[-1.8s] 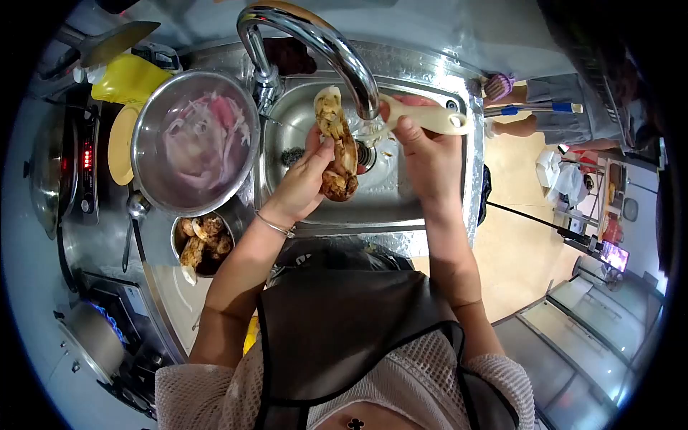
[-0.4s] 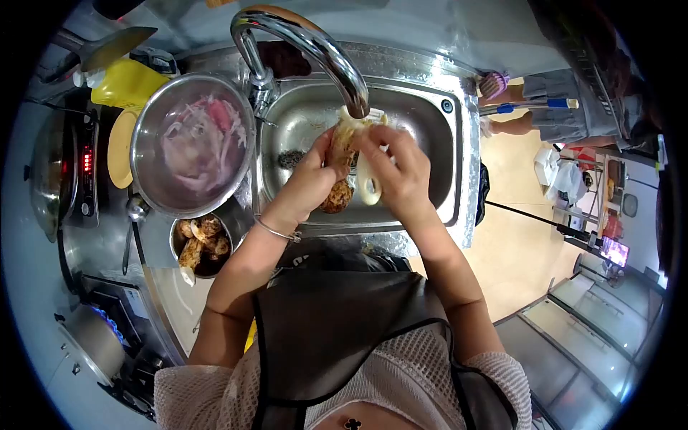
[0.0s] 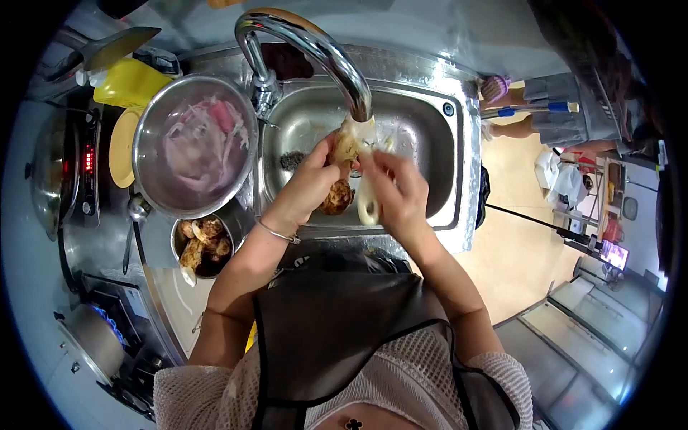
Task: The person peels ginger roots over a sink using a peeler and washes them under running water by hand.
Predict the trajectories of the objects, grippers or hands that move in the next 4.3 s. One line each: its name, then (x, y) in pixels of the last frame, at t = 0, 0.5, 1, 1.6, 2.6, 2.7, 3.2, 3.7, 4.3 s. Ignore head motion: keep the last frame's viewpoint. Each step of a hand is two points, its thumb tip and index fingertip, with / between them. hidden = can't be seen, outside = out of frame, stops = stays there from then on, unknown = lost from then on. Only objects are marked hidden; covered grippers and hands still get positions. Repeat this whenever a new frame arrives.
cream plastic peeler: (368, 181) (379, 193) (375, 186) (381, 196) (382, 134) (381, 131) hidden hidden (361, 145)
large long brown root: (341, 167) (341, 166) (351, 186) (343, 173) (334, 120) (326, 115) hidden hidden (335, 116)
left hand: (346, 165)/(346, 133) (346, 169)/(350, 137) (355, 180)/(362, 153) (347, 173)/(351, 139) (349, 135)/(334, 110) (343, 131)/(332, 112) (342, 124)/(346, 116) (343, 120)/(341, 108) (341, 119)/(341, 104)
right hand: (372, 179)/(367, 159) (378, 182)/(377, 165) (377, 205)/(371, 176) (377, 185)/(379, 165) (373, 114)/(363, 122) (359, 119)/(355, 125) (344, 126)/(352, 118) (345, 123)/(351, 115) (362, 110)/(349, 124)

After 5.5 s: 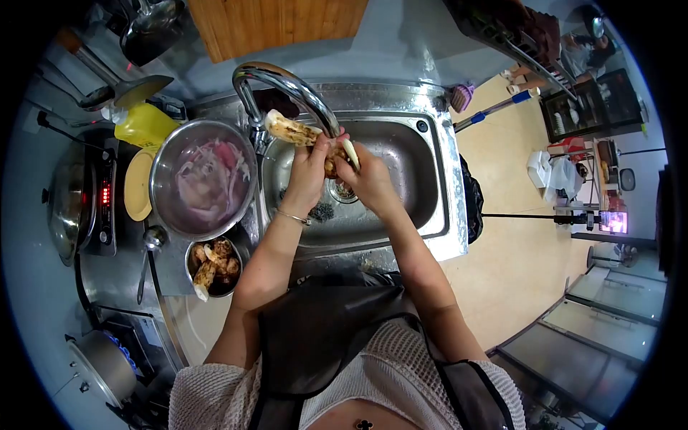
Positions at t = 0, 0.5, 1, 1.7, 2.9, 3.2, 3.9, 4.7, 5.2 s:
cream plastic peeler: (350, 154) (346, 150) (354, 150) (354, 148) (393, 192) (395, 198) (398, 211) (313, 404) (281, 412)
large long brown root: (307, 138) (302, 131) (301, 133) hidden (326, 168) (347, 154) (366, 178) (281, 407) outside
left hand: (323, 136)/(334, 129) (316, 129)/(329, 123) (330, 132)/(337, 127) (326, 134)/(344, 136) (319, 133)/(328, 135) (322, 131)/(332, 126) (281, 157)/(276, 150) (284, 410)/(284, 389) outside
right hand: (339, 161)/(339, 151) (335, 149)/(334, 145) (339, 140)/(335, 141) (341, 147)/(351, 137) (337, 203)/(336, 192) (359, 196)/(351, 181) (390, 180)/(391, 179) (306, 405)/(286, 413) (285, 412)/(271, 417)

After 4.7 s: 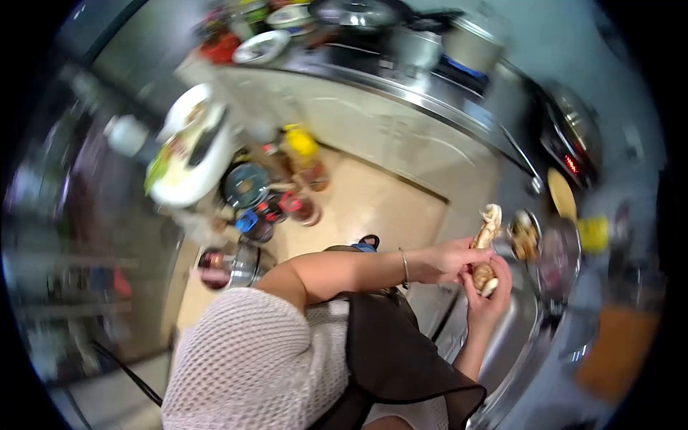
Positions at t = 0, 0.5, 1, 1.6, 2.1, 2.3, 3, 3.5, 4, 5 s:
cream plastic peeler: (489, 287) (439, 216) (466, 322) (496, 371) (514, 367) (517, 359) (533, 331) (528, 382) stops
large long brown root: (484, 245) (171, 136) (194, 99) hidden hidden hidden hidden hidden hidden hidden
small brown root: hidden hidden hidden hidden hidden hidden (539, 242) (538, 339) (528, 368) (532, 358)
brown root with white tip: hidden hidden hidden (524, 232) (522, 229) (529, 245) (526, 225) stops
left hand: (486, 248)/(489, 259) (178, 133)/(179, 135) (206, 109)/(218, 100) (520, 232)/(535, 220) (519, 229)/(535, 225) (527, 250)/(544, 246) (535, 244)/(546, 239) (546, 340)/(542, 348) (550, 364)/(524, 380) (531, 358)/(533, 361)
right hand: (472, 270)/(497, 257) (424, 212)/(434, 196) (472, 303)/(482, 302) (509, 360)/(499, 358) (524, 356)/(518, 356) (525, 347)/(518, 347) (539, 322)/(536, 319) (529, 374)/(534, 378) (532, 362)/(534, 375) (536, 374)/(533, 368)

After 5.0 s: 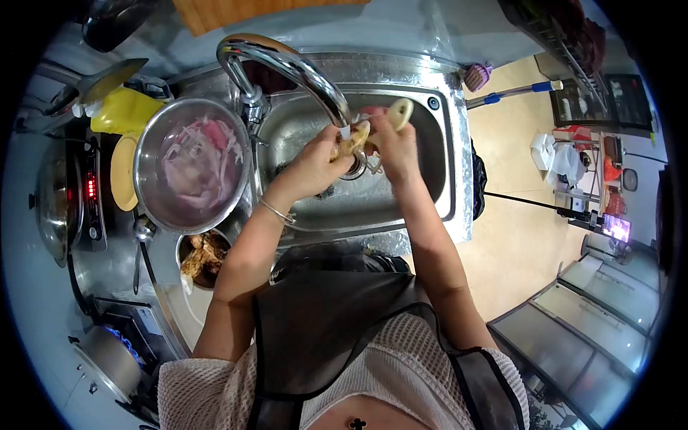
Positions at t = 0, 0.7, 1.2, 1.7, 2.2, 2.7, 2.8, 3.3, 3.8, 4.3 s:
cream plastic peeler: (390, 125) (405, 155) (393, 134) (390, 133) (415, 115) (416, 112) (388, 126) stops
small brown root: (350, 142) (355, 164) (352, 162) (345, 162) (351, 151) (348, 151) (345, 155) (343, 152) (331, 154) (331, 155)
left hand: (351, 153)/(353, 135) (344, 136)/(366, 159) (339, 132)/(365, 160) (338, 136)/(356, 152) (349, 170)/(353, 150) (343, 167)/(335, 141) (348, 165)/(340, 139) (346, 163)/(337, 140) (339, 168)/(324, 125) (338, 165)/(328, 137)
right hand: (376, 112)/(365, 116) (378, 167)/(390, 152) (385, 132)/(386, 142) (382, 135)/(380, 133) (405, 112)/(405, 113) (409, 109)/(407, 111) (382, 124)/(379, 117) (385, 126)/(386, 123) (373, 130)/(373, 125) (379, 124)/(380, 124)

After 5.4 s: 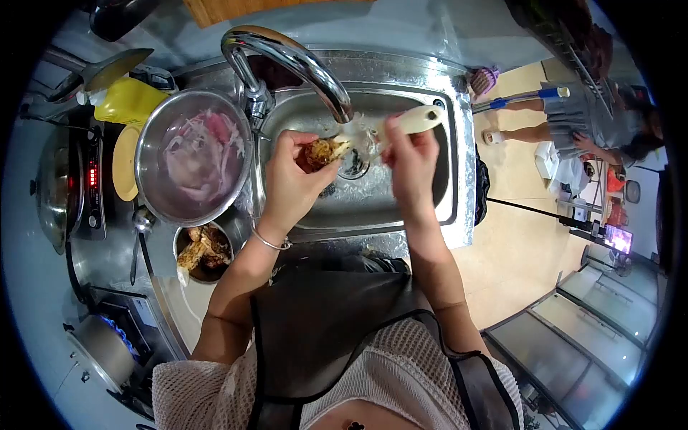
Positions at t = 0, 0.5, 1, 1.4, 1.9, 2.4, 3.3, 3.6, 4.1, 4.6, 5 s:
cream plastic peeler: (402, 124) (419, 125) (396, 131) (423, 128) (422, 134) (401, 136) (372, 132) (359, 134) (339, 128) (379, 132) (356, 139)
small brown root: (325, 152) (324, 151) (327, 157) (333, 155) (337, 149) (339, 150) (310, 145) (312, 154) (318, 141) (311, 147) (322, 147)
left hand: (337, 161)/(313, 140) (328, 166)/(309, 147) (337, 167)/(321, 149) (338, 168)/(324, 148) (341, 169)/(325, 146) (341, 166)/(327, 148) (316, 159)/(303, 143) (320, 165)/(311, 145) (326, 152)/(318, 133) (317, 162)/(310, 138) (323, 161)/(320, 141)
right hand: (392, 121)/(392, 120) (409, 121)/(409, 119) (386, 133)/(385, 129) (410, 126)/(411, 122) (406, 132)/(407, 128) (383, 134)/(378, 120) (349, 135)/(342, 130) (346, 152)/(339, 135) (336, 142)/(338, 127) (359, 133)/(359, 134) (350, 151)/(351, 133)

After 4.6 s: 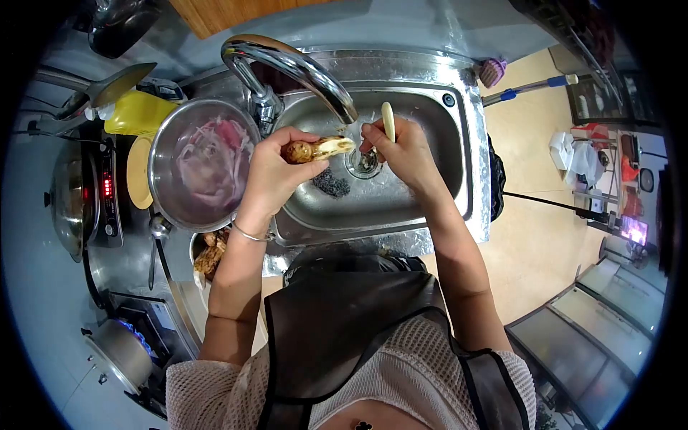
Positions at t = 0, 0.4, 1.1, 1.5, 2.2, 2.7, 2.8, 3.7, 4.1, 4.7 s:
cream plastic peeler: (386, 131) (363, 139) (389, 136) (397, 135) (402, 142) (419, 133) (404, 138) (381, 141) (383, 155) (361, 181)
small brown root: (318, 149) (330, 149) (335, 149) (340, 144) (348, 142) (348, 145) (344, 147) (340, 135) (355, 145) (352, 150)
left hand: (325, 164)/(317, 141) (331, 163)/(327, 143) (333, 155)/(338, 140) (341, 156)/(340, 138) (351, 149)/(351, 129) (355, 161)/(340, 122) (356, 162)/(341, 118) (348, 148)/(342, 119) (348, 135)/(346, 121) (334, 113)/(350, 117)
right hand: (366, 133)/(367, 134) (358, 152)/(357, 133) (363, 140)/(357, 137) (374, 137)/(366, 131) (374, 150)/(375, 139) (394, 130)/(395, 120) (384, 138)/(383, 128) (355, 150)/(353, 133) (350, 159)/(366, 143) (359, 166)/(363, 155)

